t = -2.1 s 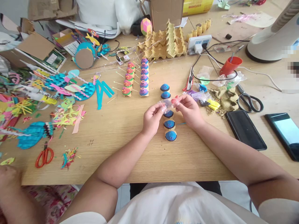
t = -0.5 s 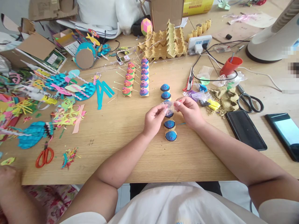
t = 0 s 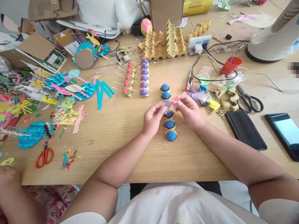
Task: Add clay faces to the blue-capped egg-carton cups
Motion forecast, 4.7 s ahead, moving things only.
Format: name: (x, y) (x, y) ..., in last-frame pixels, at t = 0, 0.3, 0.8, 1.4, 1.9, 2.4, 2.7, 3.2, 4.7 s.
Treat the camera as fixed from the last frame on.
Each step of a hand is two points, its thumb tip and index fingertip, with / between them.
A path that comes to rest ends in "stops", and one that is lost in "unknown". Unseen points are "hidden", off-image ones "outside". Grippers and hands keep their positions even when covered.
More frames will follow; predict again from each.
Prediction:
right hand: (177, 101)/(176, 102) (173, 104)/(176, 101) (177, 100)/(178, 100) (180, 96)/(182, 101) (177, 98)/(178, 104) (175, 101)/(177, 104) (176, 100)/(175, 104) (177, 100)/(177, 103) (172, 105)/(173, 105)

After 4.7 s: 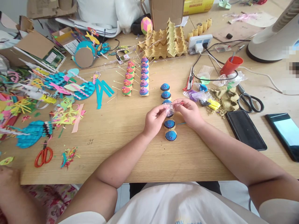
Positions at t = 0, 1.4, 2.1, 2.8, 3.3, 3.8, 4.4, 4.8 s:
right hand: (173, 105)/(173, 105) (173, 104)/(171, 100) (172, 105)/(179, 106) (168, 108)/(175, 108) (170, 105)/(176, 110) (172, 105)/(173, 105) (170, 106)/(178, 107) (170, 105)/(172, 105)

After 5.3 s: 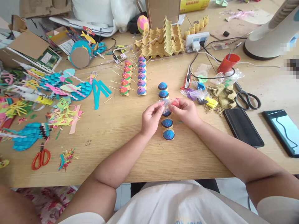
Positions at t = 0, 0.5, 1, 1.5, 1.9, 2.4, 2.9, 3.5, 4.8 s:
right hand: (166, 105)/(172, 110) (166, 105)/(172, 107) (168, 104)/(172, 109) (168, 104)/(171, 107) (167, 106)/(178, 107) (169, 105)/(173, 104) (170, 105)/(174, 104) (175, 97)/(175, 103) (170, 102)/(169, 104)

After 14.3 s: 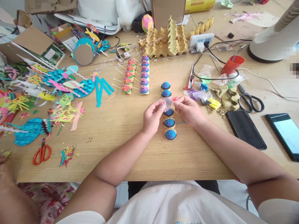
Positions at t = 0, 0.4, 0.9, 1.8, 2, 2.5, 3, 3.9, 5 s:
right hand: (174, 102)/(179, 105) (175, 100)/(175, 103) (178, 97)/(178, 100) (180, 93)/(180, 99) (178, 93)/(176, 102) (177, 99)/(176, 103) (176, 99)/(174, 96) (180, 94)/(181, 98) (180, 95)/(181, 99)

